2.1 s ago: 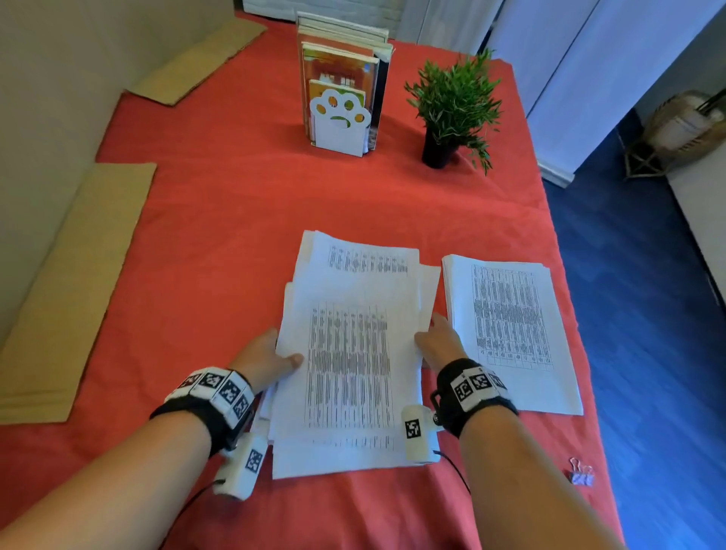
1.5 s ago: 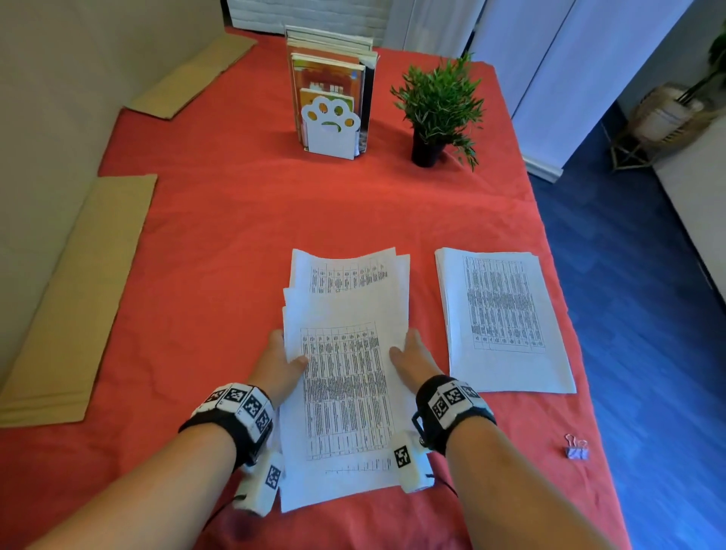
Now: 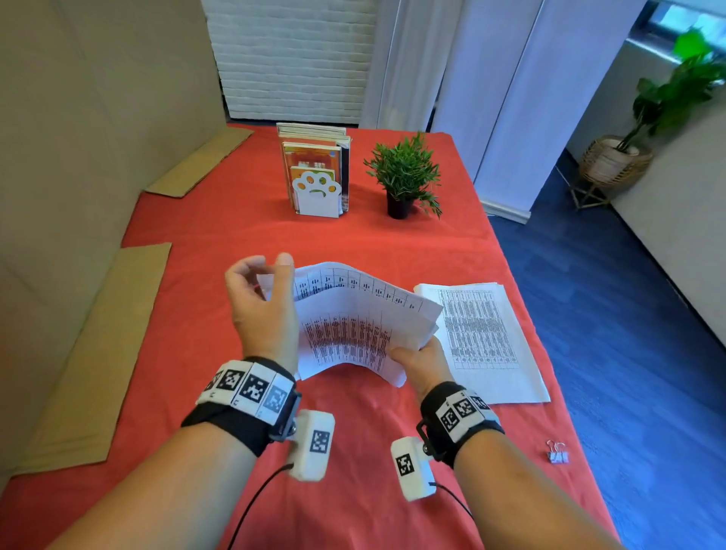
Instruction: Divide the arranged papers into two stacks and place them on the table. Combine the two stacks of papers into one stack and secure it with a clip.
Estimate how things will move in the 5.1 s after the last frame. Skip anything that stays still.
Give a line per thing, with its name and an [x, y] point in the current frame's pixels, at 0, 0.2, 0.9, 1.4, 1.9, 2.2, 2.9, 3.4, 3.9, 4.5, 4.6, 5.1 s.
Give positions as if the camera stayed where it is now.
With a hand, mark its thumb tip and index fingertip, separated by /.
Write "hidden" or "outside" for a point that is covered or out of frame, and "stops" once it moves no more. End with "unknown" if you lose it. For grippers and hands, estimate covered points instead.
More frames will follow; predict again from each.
stack of printed papers: [349, 321] [355, 324] [357, 318] [357, 318] [355, 324] [354, 386] [352, 405] [339, 446] hidden hidden hidden hidden
stack of printed papers: [482, 338] [482, 338] [482, 338] [482, 338] [482, 338] [473, 342] [469, 341] [387, 340] [357, 385] [373, 343] [375, 344] [383, 336]
left hand: [282, 257]/[264, 258] [282, 269]/[277, 258] [312, 323]/[302, 295] [318, 329]/[307, 302] [312, 322]/[307, 301] [312, 381]/[310, 368] [308, 398]/[302, 388] [304, 393]/[305, 386] [308, 388]/[307, 368] [329, 361]/[311, 337] [328, 351]/[313, 322] [329, 349]/[325, 313]
right hand: [389, 352]/[388, 334] [386, 353]/[389, 328] [416, 319]/[443, 260] [404, 337]/[413, 298] [406, 317]/[408, 299] [491, 351]/[501, 342] [518, 362]/[523, 343] [441, 351]/[439, 341] [409, 394]/[414, 370] [415, 365]/[426, 335] [421, 361]/[436, 326] [351, 344]/[333, 283]

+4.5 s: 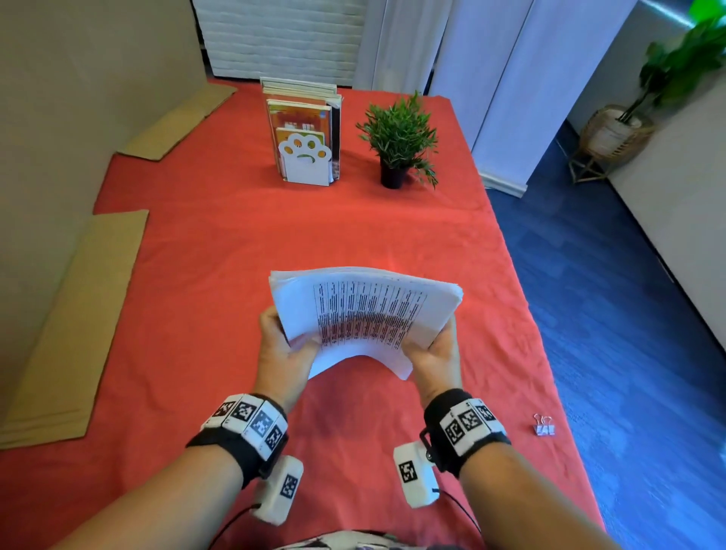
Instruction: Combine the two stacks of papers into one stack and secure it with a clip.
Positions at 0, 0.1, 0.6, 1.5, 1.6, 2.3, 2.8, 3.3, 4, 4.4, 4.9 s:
stack of printed papers: [363, 318] [364, 320] [369, 311] [362, 316] [362, 313] [362, 309] [358, 379] [355, 391] [351, 388] [346, 384] [347, 383]
small purple binder clip: [544, 426] [544, 426] [544, 426] [544, 426] [544, 426] [544, 426] [544, 426] [465, 405] [358, 376] [354, 378] [358, 368]
left hand: [315, 337]/[297, 311] [314, 327]/[298, 296] [316, 324]/[312, 287] [320, 316]/[302, 285] [319, 314]/[301, 283] [315, 335]/[299, 316] [316, 385]/[302, 370] [307, 396]/[292, 381] [309, 396]/[292, 386] [313, 329]/[302, 307] [328, 317]/[334, 315]
right hand: [405, 341]/[418, 311] [412, 337]/[428, 301] [339, 321]/[318, 254] [427, 320]/[432, 284] [419, 320]/[426, 293] [408, 332]/[416, 331] [408, 377]/[409, 365] [544, 419]/[546, 403] [368, 369]/[368, 376] [358, 376]/[356, 380] [357, 364]/[357, 371]

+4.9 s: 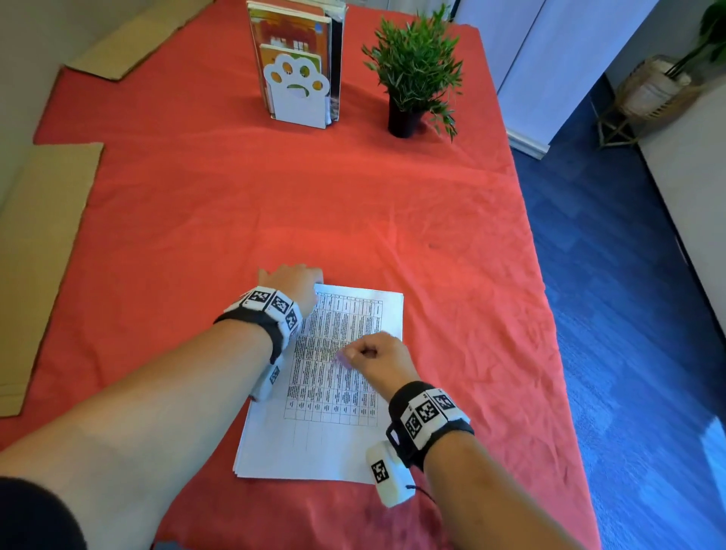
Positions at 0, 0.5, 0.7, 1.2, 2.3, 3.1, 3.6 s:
stack of printed papers: [327, 380] [327, 384] [326, 386] [325, 380] [346, 302] [356, 242] [428, 227]
small purple binder clip: [343, 357] [344, 284] [338, 291] [339, 285] [316, 204] [320, 170] [420, 173]
left hand: [313, 291]/[321, 289] [314, 293]/[320, 292] [313, 294]/[322, 294] [311, 291]/[318, 291] [284, 238]/[268, 189] [306, 283]/[301, 266] [265, 410]/[259, 336]
right hand: [343, 351]/[341, 359] [350, 279]/[343, 275] [349, 287]/[340, 288] [341, 323]/[337, 327] [411, 316]/[411, 325] [391, 299]/[396, 283] [439, 285]/[446, 273]

